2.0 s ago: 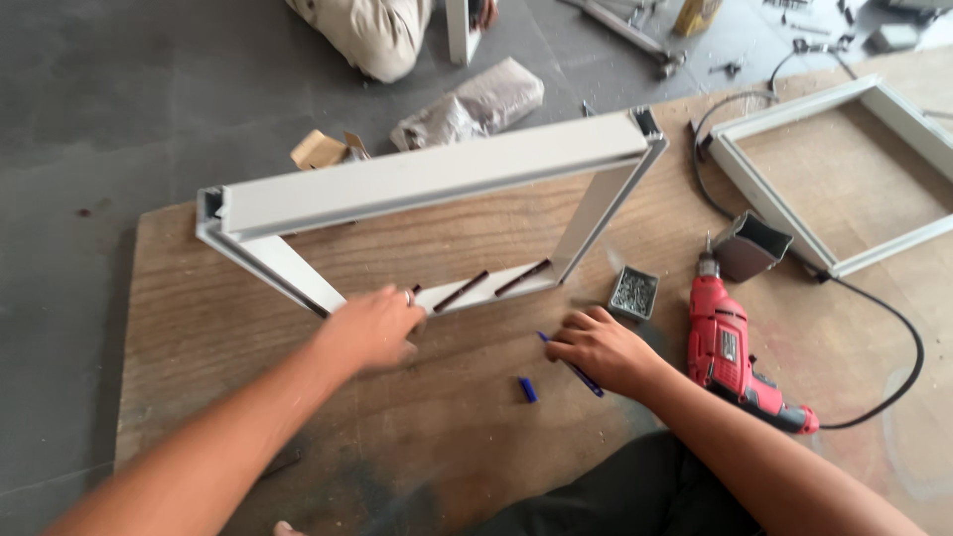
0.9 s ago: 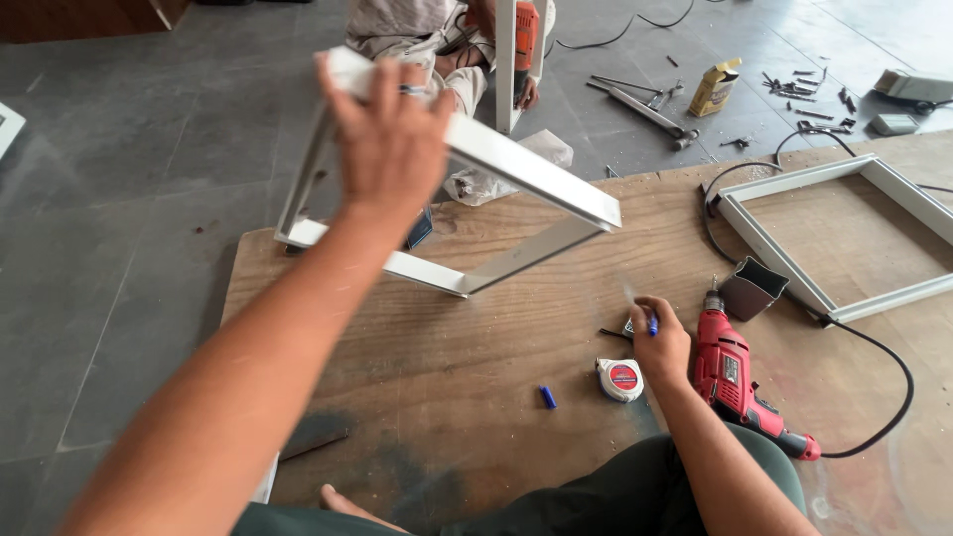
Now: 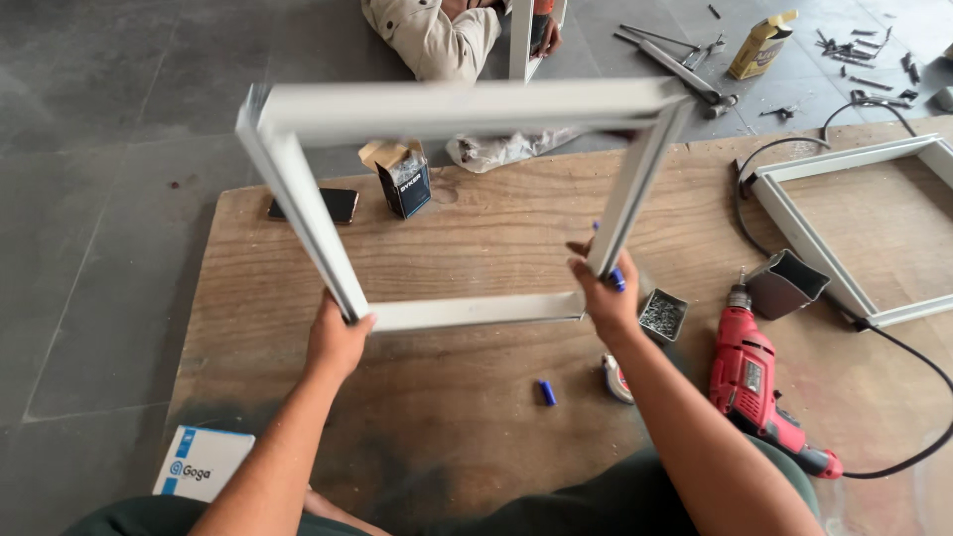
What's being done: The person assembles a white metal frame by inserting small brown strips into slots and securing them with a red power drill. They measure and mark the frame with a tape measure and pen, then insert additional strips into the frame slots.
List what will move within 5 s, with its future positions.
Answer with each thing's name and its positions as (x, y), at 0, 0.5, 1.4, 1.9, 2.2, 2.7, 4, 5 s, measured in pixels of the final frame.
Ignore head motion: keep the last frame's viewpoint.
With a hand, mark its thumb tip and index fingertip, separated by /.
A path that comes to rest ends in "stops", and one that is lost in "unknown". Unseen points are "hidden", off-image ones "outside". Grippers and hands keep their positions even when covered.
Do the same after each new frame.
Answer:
white metal frame with brown strips: (465, 208) (478, 249) (468, 248) stops
blue pen: (610, 265) (619, 304) (534, 394) (521, 381) (606, 353) (613, 342) (647, 345) (651, 349)
blue and white tape measure: (616, 380) (616, 380) (511, 394) (462, 382) (383, 373) (328, 357) (156, 375) (344, 343)
left hand: (379, 309)/(342, 266) (388, 327)/(367, 290) (482, 391)/(465, 353) (468, 402)/(469, 367) (401, 382)/(404, 372) (349, 358)/(339, 358) (191, 382)/(186, 383) (357, 343)/(347, 338)
right hand: (567, 254)/(580, 234) (573, 302)/(601, 278) (527, 363)/(527, 367) (497, 367)/(491, 373) (582, 333)/(578, 339) (600, 321)/(605, 328) (635, 322)/(628, 325) (659, 329)/(635, 323)

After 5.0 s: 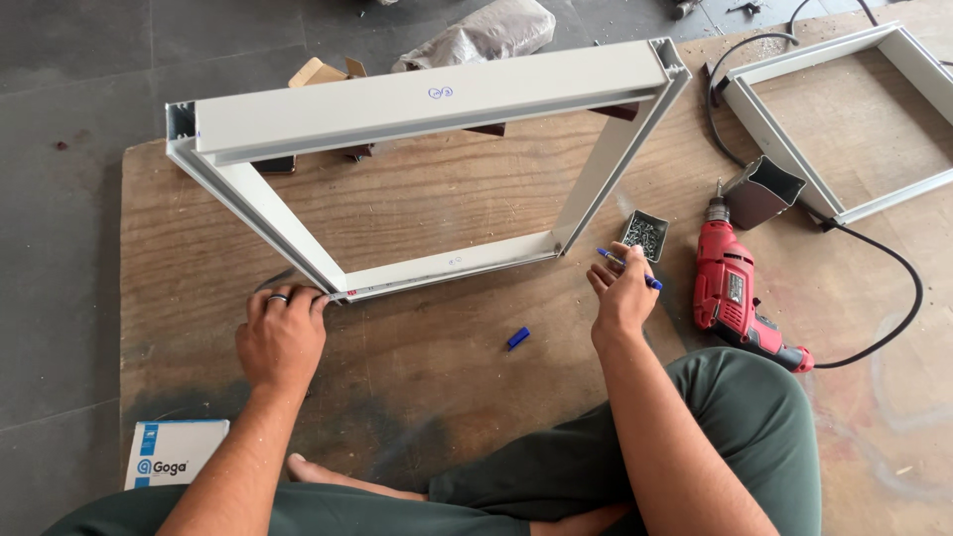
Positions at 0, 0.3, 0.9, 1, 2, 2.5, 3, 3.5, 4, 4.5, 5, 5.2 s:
white metal frame with brown strips: (435, 179) (433, 164) (418, 136) (409, 142) (437, 218) stops
blue pen: (631, 270) (622, 271) (577, 167) (574, 169) (581, 237) (628, 225) (625, 271) (627, 288) (629, 294) stops
blue and white tape measure: (310, 304) (313, 307) (313, 301) (305, 311) (307, 339) (307, 338) (299, 351) (298, 349) (296, 355) stops
left hand: (324, 301)/(312, 297) (329, 303)/(311, 305) (329, 294)/(315, 293) (325, 302)/(310, 302) (327, 342)/(317, 335) (326, 341)/(318, 334) (323, 355)/(314, 350) (324, 355)/(313, 350) (321, 356)/(310, 354) (318, 361)/(307, 359) stops
right hand: (639, 248)/(613, 245) (624, 255)/(608, 250) (543, 152)/(552, 143) (535, 158)/(542, 152) (550, 227)/(573, 227) (633, 205)/(605, 210) (595, 286)/(593, 278) (593, 309)/(591, 301) (595, 313)/(592, 307) (588, 319)/(587, 313) stops

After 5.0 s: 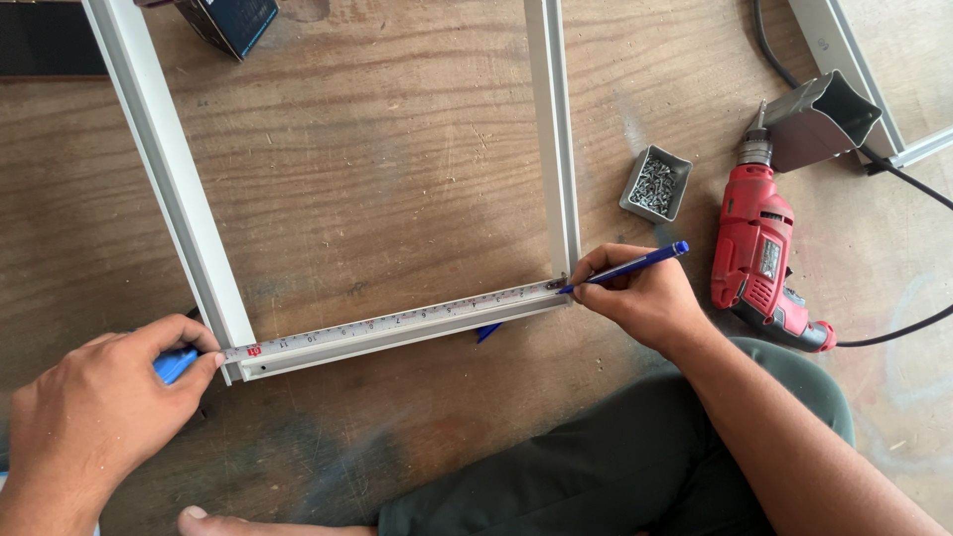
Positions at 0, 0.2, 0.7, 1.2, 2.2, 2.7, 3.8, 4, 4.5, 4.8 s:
blue pen: (624, 268) (627, 268) (630, 261) (528, 280) (650, 214) (640, 215) (626, 219) (618, 223) (535, 288) (545, 281)
left hand: (210, 368)/(196, 365) (212, 369)/(198, 366) (214, 361)/(201, 357) (217, 360)/(208, 353) (217, 365)/(206, 360) (215, 367)/(204, 361) (218, 367)/(207, 367) (219, 368)/(209, 365) (222, 368)/(214, 358) (224, 366)/(217, 358)
right hand: (578, 293)/(574, 284) (579, 292)/(574, 283) (581, 287)/(576, 278) (486, 305)/(484, 297) (602, 224)/(610, 211) (593, 226)/(601, 211) (578, 229)/(586, 217) (571, 235)/(578, 225) (493, 311)/(494, 301) (499, 303)/(500, 292)

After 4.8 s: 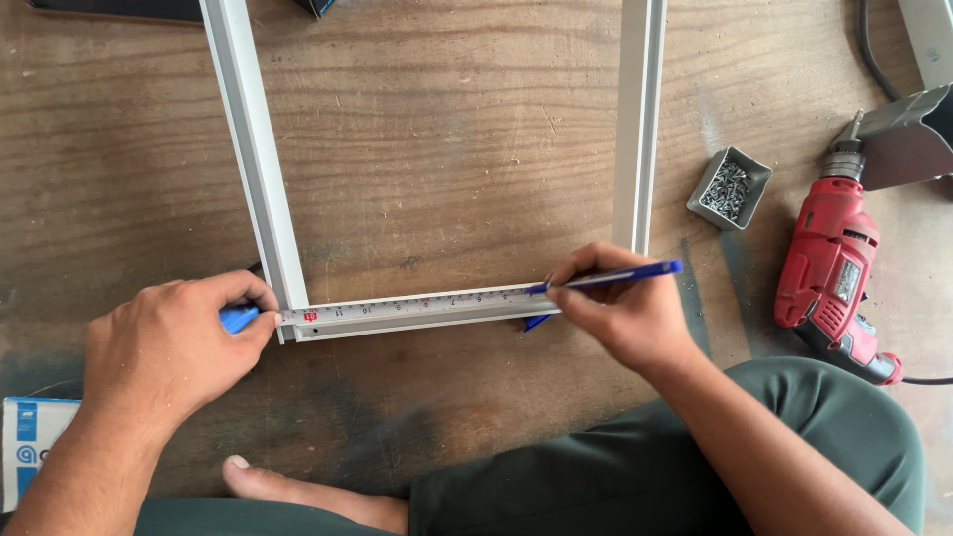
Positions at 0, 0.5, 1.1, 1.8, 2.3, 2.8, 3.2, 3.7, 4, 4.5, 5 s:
blue pen: (605, 277) (584, 289) (579, 289) (578, 291) (482, 302) (478, 301) (477, 302) (476, 304) (477, 303) (677, 280) (529, 351)
blue and white tape measure: (238, 317) (237, 319) (238, 320) (238, 318) (232, 316) (229, 316) (229, 315) (230, 316) (229, 315) (247, 383) (324, 451)
left hand: (272, 326)/(265, 317) (270, 327)/(263, 322) (269, 329)/(262, 322) (275, 321)/(267, 308) (275, 311)/(272, 303) (271, 312)/(270, 304) (273, 312)/(271, 304) (274, 313)/(272, 305) (272, 313)/(270, 305) (293, 362)/(291, 350) (349, 407)/(359, 398)
right hand: (553, 294)/(555, 283) (540, 308)/(542, 297) (539, 308)/(538, 296) (530, 310)/(534, 296) (449, 314)/(452, 301) (446, 315)/(449, 302) (446, 315)/(449, 302) (446, 317)/(449, 304) (450, 319)/(453, 306) (630, 287)/(620, 259) (533, 353)/(526, 348)

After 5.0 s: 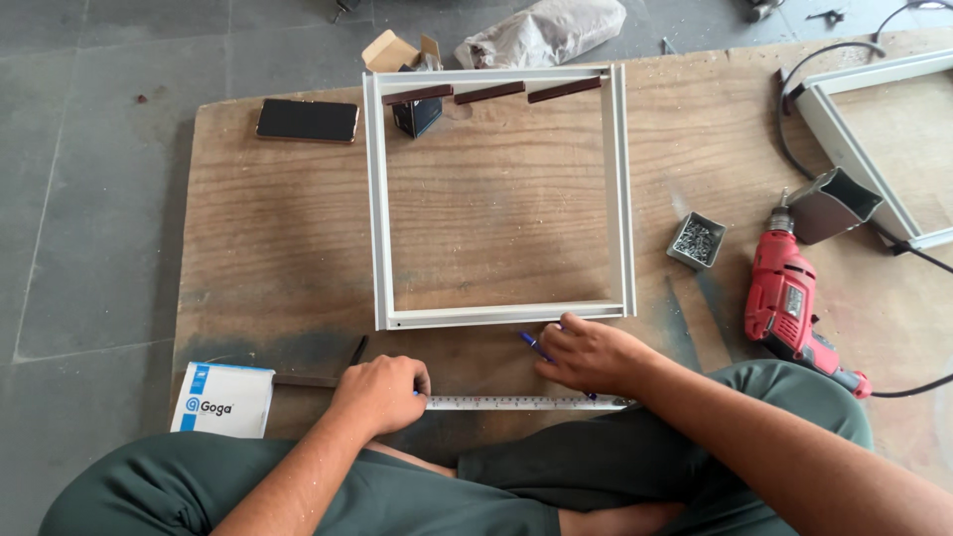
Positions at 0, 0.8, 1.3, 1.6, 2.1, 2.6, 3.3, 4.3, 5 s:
white metal frame with brown strips: (499, 197) (499, 197) (499, 197) (499, 197) (499, 197) (500, 208) (509, 165) (499, 172) (478, 202)
blue pen: (554, 362) (574, 368) (531, 335) (557, 329) (539, 336) (688, 281) (717, 299) stops
blue and white tape measure: (410, 396) hidden hidden (430, 380) stops
left hand: (415, 400)/(422, 397) (446, 413)/(443, 401) (483, 347)/(482, 326) (478, 343)/(472, 323) (484, 361)/(489, 338) (402, 215)/(332, 198) (384, 225)/(370, 192) (391, 264)/(359, 236) (505, 108)/(472, 75)
right hand: (557, 366)/(552, 360) (565, 366)/(557, 356) (499, 336)/(503, 322) (555, 303)/(524, 323) (532, 313)/(508, 338) (668, 283)/(696, 299) (613, 228)/(637, 203) (634, 259)/(650, 205) (669, 197)/(673, 168)

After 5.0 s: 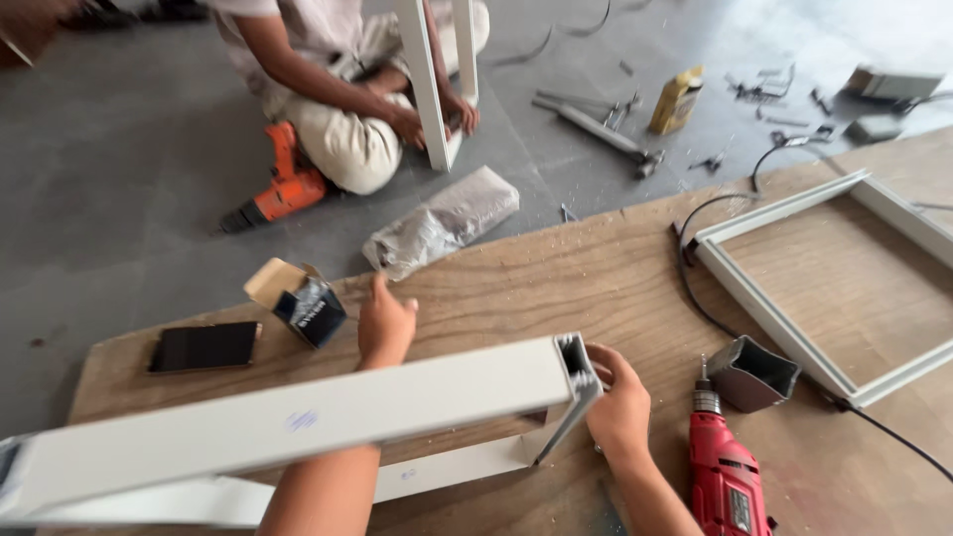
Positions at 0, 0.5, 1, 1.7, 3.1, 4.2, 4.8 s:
white plastic bag of strips: (442, 223) (466, 214) (459, 227) (457, 224) stops
left hand: (415, 300)/(380, 273) (450, 269)/(445, 264) (452, 271)/(442, 256) (451, 266)/(441, 260) outside outside outside
right hand: (588, 382)/(587, 347) (579, 389)/(573, 354) (579, 384)/(574, 350) (569, 381)/(566, 355) outside/(463, 525) outside outside

